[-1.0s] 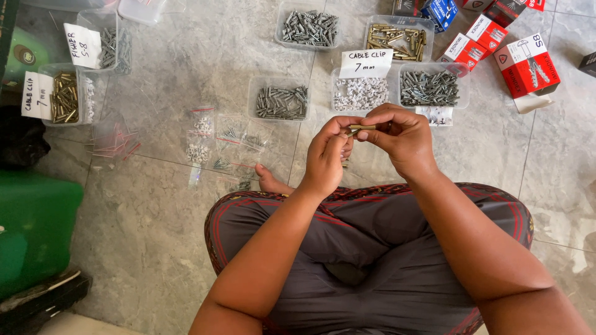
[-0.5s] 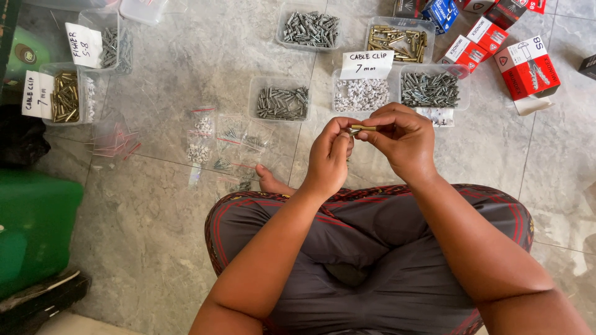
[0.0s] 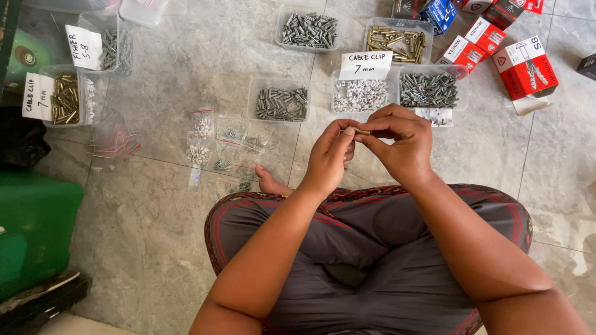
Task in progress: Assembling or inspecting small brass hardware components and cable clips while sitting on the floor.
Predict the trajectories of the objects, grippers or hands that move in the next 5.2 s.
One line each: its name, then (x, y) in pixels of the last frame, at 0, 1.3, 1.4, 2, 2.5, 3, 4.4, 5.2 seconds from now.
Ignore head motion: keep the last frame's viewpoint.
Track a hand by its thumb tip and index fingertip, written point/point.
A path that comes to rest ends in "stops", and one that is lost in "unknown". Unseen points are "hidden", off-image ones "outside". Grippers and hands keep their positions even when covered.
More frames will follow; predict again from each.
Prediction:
brass anchor sleeve: (362, 131) (364, 133) (364, 134) (371, 135) (376, 129) (385, 118) (368, 131) hidden
brass anchor bolt: hidden hidden hidden hidden (359, 134) (349, 128) hidden (330, 111)
left hand: (351, 130)/(363, 128) (354, 137)/(361, 139) (358, 137)/(363, 141) (361, 137)/(367, 144) (360, 136)/(364, 143) (337, 122)/(338, 139) (354, 126)/(362, 147) (323, 115)/(333, 124)
right hand: (357, 134)/(361, 126) (358, 139)/(365, 130) (356, 141)/(365, 131) (361, 144)/(370, 132) (365, 137)/(377, 127) (376, 125)/(386, 115) (355, 144)/(360, 132) (350, 152)/(348, 145)

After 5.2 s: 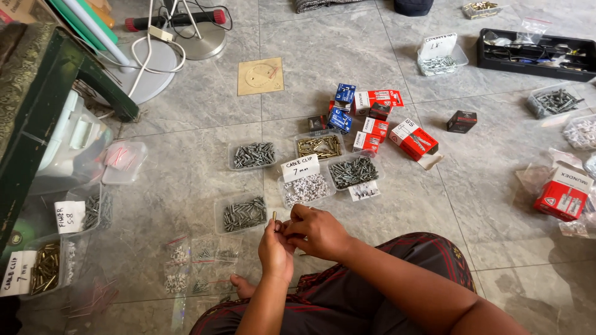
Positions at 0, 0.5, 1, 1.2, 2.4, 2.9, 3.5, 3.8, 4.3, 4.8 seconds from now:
brass anchor bolt: (275, 217) (278, 220) (294, 221) stops
left hand: (270, 221)/(280, 226) (274, 223)/(282, 230) (286, 225)/(300, 236) (288, 225)/(298, 238) (293, 222)/(297, 238) (294, 221)/(299, 239) (290, 221)/(294, 241) (289, 221)/(295, 238) (293, 222)/(297, 239) (293, 227)/(297, 235)
right hand: (292, 241)/(289, 236) (296, 234)/(290, 230) (305, 209)/(304, 205) (305, 214)/(302, 209) (303, 220)/(305, 218) (299, 210)/(312, 227) (299, 215)/(305, 224) (301, 222)/(302, 220) (305, 222)/(307, 221) (303, 220)/(306, 227)

